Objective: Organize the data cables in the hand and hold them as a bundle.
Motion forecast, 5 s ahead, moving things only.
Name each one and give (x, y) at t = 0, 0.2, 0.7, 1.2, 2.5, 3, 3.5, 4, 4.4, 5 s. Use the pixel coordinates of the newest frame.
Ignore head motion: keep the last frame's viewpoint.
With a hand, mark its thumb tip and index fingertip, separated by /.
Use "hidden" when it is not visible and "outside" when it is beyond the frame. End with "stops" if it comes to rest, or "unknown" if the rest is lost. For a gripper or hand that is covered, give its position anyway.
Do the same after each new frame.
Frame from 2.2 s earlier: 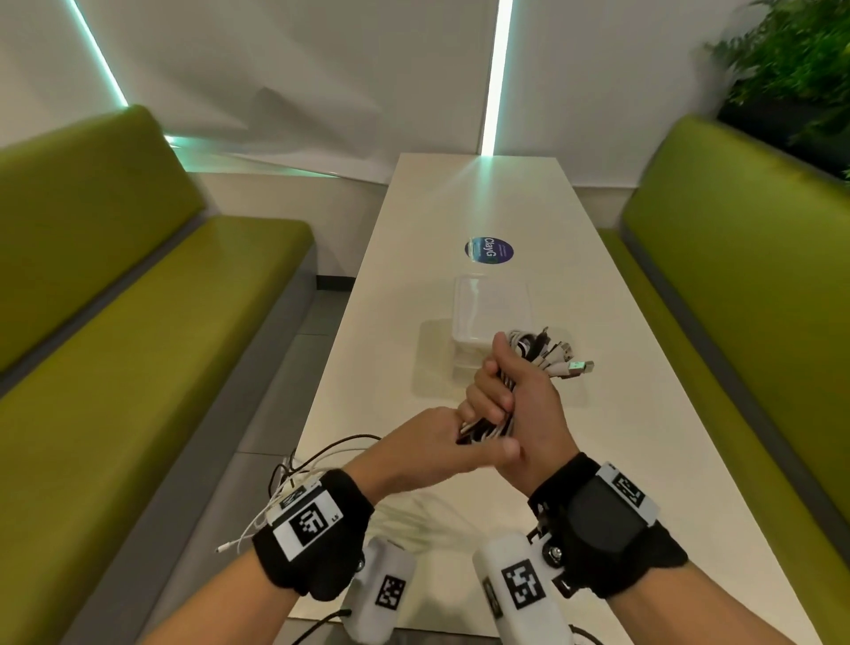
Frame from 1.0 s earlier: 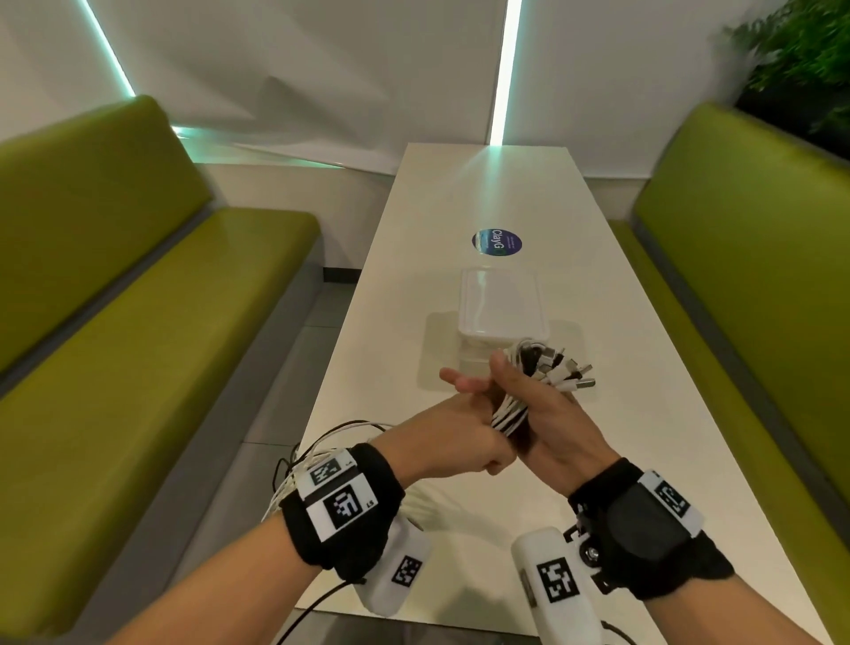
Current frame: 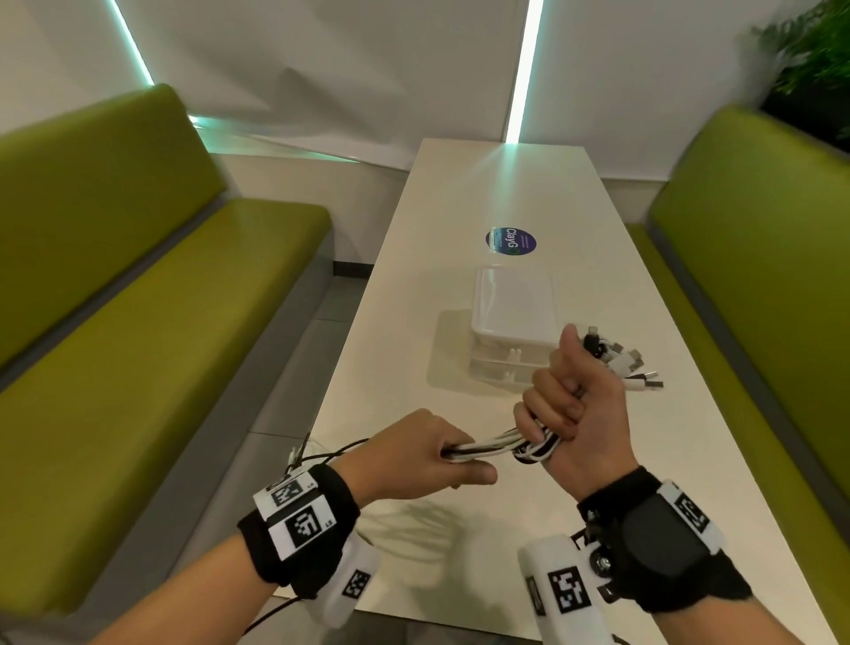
bundle of black and white data cables: (547, 428) (543, 439) (524, 463) (506, 443) (502, 419) (513, 399) (513, 382) (506, 379) (516, 368) (490, 387)
left hand: (495, 472)/(445, 475) (467, 484)/(416, 482) (452, 493)/(381, 475) (476, 416)/(427, 430) (467, 423)/(425, 444) (456, 432)/(413, 448) (356, 443)/(317, 447) (371, 420)/(376, 336) (383, 443)/(379, 442) (287, 440)/(278, 442)
right hand: (566, 325)/(582, 390) (554, 330)/(578, 390) (476, 386)/(509, 413) (457, 411)/(454, 433) (454, 432)/(456, 454) (470, 405)/(467, 421) (503, 389)/(499, 401) (478, 385)/(502, 415) (494, 369)/(488, 374) (469, 392)/(486, 406)

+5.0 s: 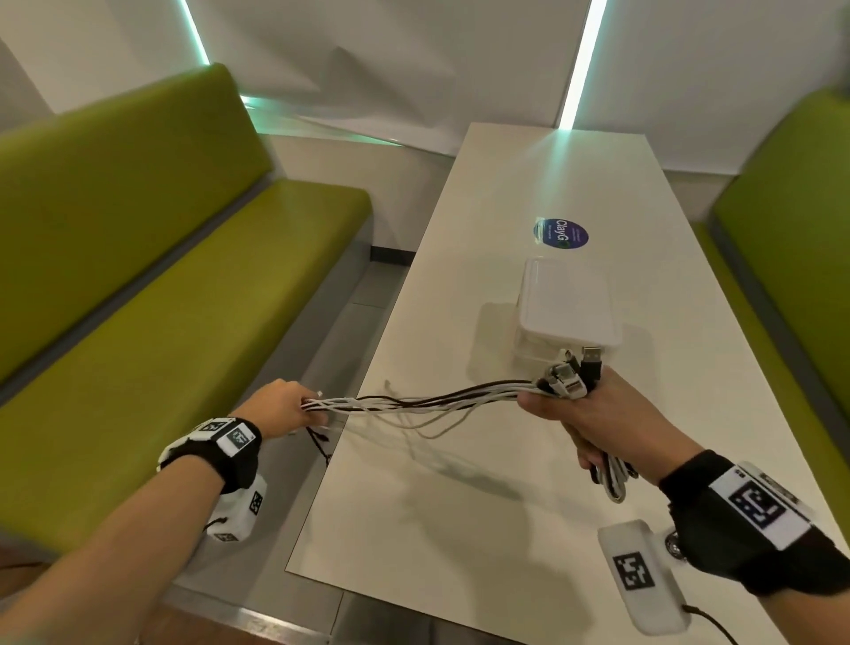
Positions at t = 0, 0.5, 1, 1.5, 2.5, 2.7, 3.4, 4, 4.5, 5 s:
bundle of black and white data cables: (538, 388) (544, 385) (560, 391) (557, 385) (539, 390) (547, 399) (568, 369) (570, 380) (566, 385) (568, 393)
left hand: (324, 423)/(315, 424) (282, 466)/(280, 414) (323, 368)/(330, 351) (484, 397)/(502, 343) (521, 329)/(511, 388) (541, 346)/(517, 414) (555, 353)/(563, 402) (568, 446)/(551, 444) (574, 442)/(553, 443) (551, 431)/(534, 424)
right hand: (521, 394)/(538, 409) (531, 390)/(539, 394) (536, 401)/(544, 403) (520, 395)/(533, 403) (525, 340)/(511, 342) (541, 340)/(521, 344) (540, 318)/(537, 341) (530, 356)/(518, 344) (532, 360)/(508, 368) (565, 337)/(541, 359)

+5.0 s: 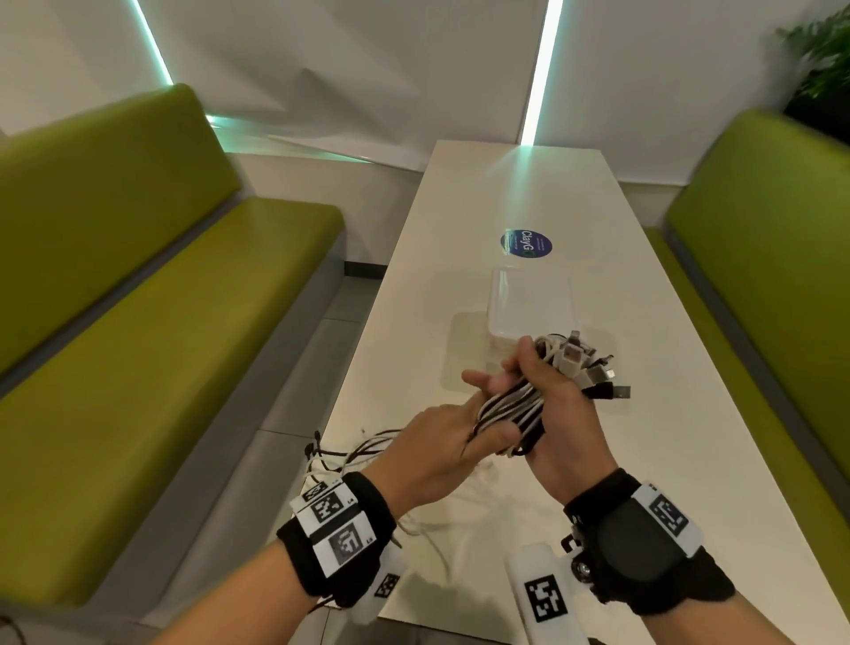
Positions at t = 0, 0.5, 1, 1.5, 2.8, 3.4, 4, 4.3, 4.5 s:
bundle of black and white data cables: (531, 392) (557, 390) (552, 398) (516, 408) (506, 426) (518, 407) (501, 411) (537, 394) (534, 396)
left hand: (516, 430)/(503, 425) (458, 454)/(428, 452) (435, 460)/(427, 456) (492, 449)/(490, 440) (471, 428)/(444, 426) (466, 405)/(455, 411) (466, 438)/(447, 336) (472, 400)/(456, 421) (475, 387)/(468, 351)
right hand: (525, 339)/(504, 362) (547, 316)/(545, 361) (517, 340)/(539, 385) (466, 398)/(472, 409) (449, 474)/(467, 448) (474, 405)/(479, 419) (473, 418)/(476, 429) (490, 386)/(498, 400) (491, 387)/(498, 403)

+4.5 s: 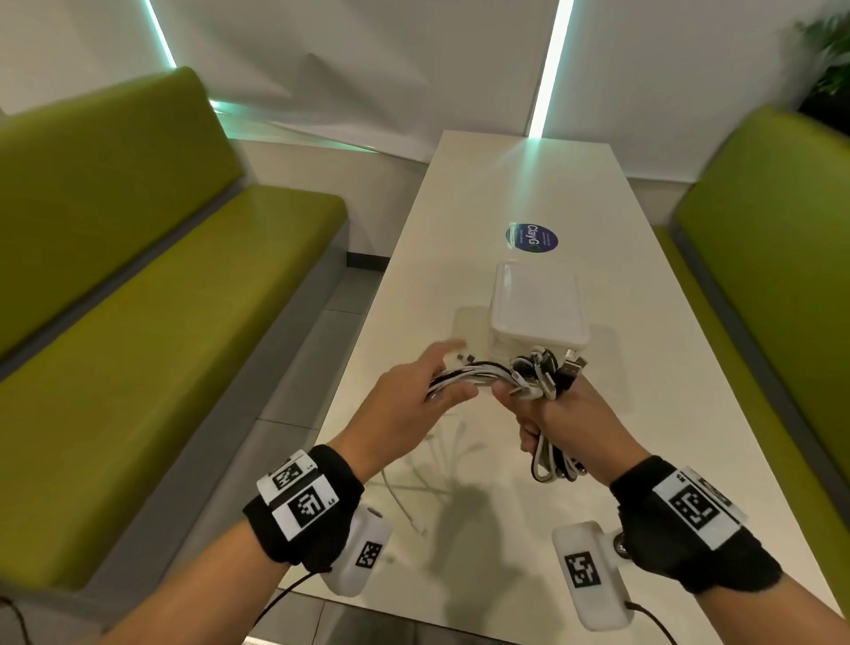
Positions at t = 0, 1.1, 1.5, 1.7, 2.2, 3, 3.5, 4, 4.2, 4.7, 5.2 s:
bundle of black and white data cables: (538, 392) (503, 423) (508, 403) (504, 404) (504, 413) (518, 416) (524, 406) (542, 395) (542, 386) (557, 413) (519, 435)
left hand: (478, 383)/(471, 345) (467, 362)/(495, 375) (473, 348)/(512, 337) (471, 344)/(512, 318) (478, 348)/(512, 332) (485, 356)/(514, 341) (503, 368)/(491, 330) (515, 460)/(519, 477) (514, 458)/(505, 478) (471, 489)/(429, 472) (506, 470)/(469, 457)
right hand: (494, 382)/(501, 399) (479, 368)/(466, 380) (481, 354)/(471, 356) (473, 363)/(471, 345) (483, 372)/(485, 350) (480, 406)/(476, 386) (495, 388)/(489, 380) (510, 352)/(529, 382) (508, 347)/(522, 373) (505, 415)/(542, 415) (468, 441)/(470, 425)

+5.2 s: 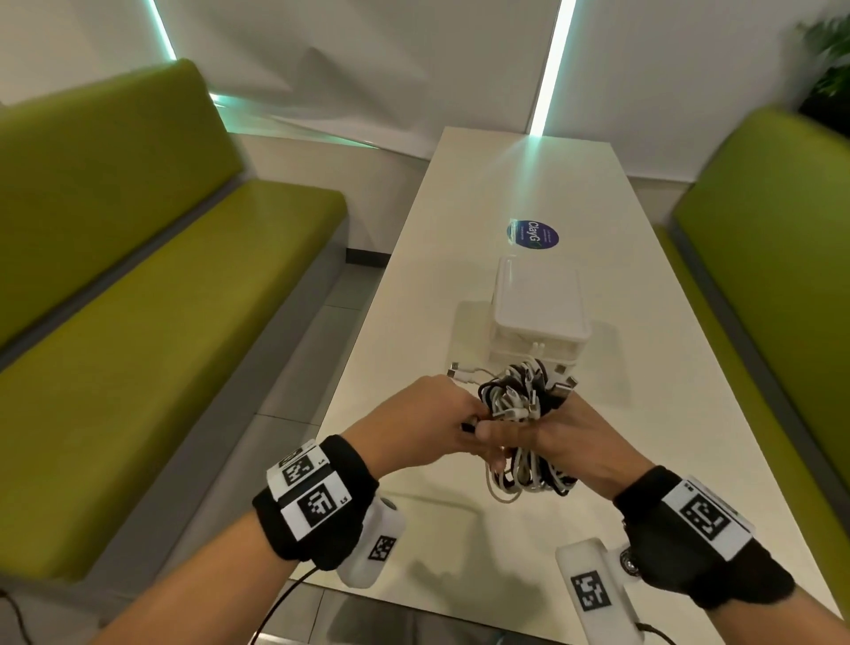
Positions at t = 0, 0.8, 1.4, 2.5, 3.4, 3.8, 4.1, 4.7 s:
bundle of black and white data cables: (523, 426) (530, 432) (540, 413) (536, 399) (569, 387) (545, 406) (537, 424) (540, 418)
left hand: (509, 460)/(472, 448) (497, 411)/(448, 408) (486, 385)/(484, 359) (493, 406)/(526, 390) (477, 451)/(483, 482) (481, 417)/(484, 413) (517, 406)/(513, 395) (567, 510)/(548, 392)
right hand: (473, 431)/(476, 414) (477, 435)/(488, 444) (506, 418)/(506, 405) (504, 372)/(506, 356) (543, 362)/(542, 360) (500, 387)/(509, 389) (501, 398)/(489, 377) (510, 419)/(511, 407)

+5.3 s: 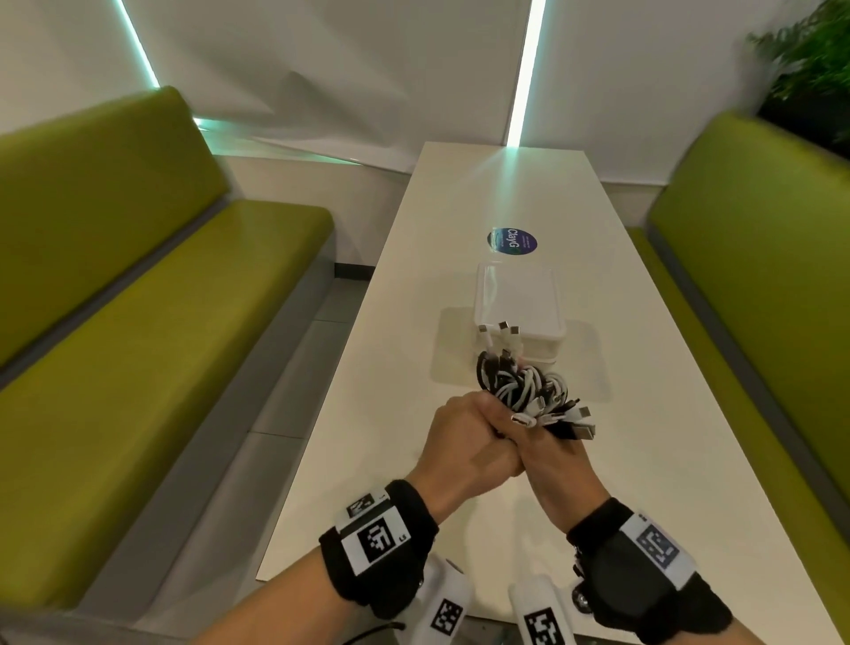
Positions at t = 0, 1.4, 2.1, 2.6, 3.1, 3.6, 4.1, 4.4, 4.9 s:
bundle of black and white data cables: (525, 399) (504, 442) (519, 448) (541, 412) (552, 376) (574, 375) (578, 374) (585, 380) (599, 466)
white translucent plastic drawer box: (519, 313) (519, 313) (519, 313) (519, 313) (519, 313) (519, 313) (521, 307) (522, 314) (522, 380)
left hand: (517, 448)/(516, 452) (534, 493)/(544, 492) (536, 501)/(539, 500) (556, 463)/(560, 466) (572, 414)/(565, 413) (514, 402)/(516, 360) (512, 396)/(515, 381) (508, 431)/(513, 429) (501, 509)/(513, 500)
right hand: (479, 398)/(484, 380) (471, 412)/(481, 405) (480, 413)/(495, 414) (504, 391)/(521, 384) (521, 358)/(536, 350) (540, 364)/(546, 308) (546, 370)/(544, 311) (552, 376)/(544, 316) (560, 453)/(550, 371)

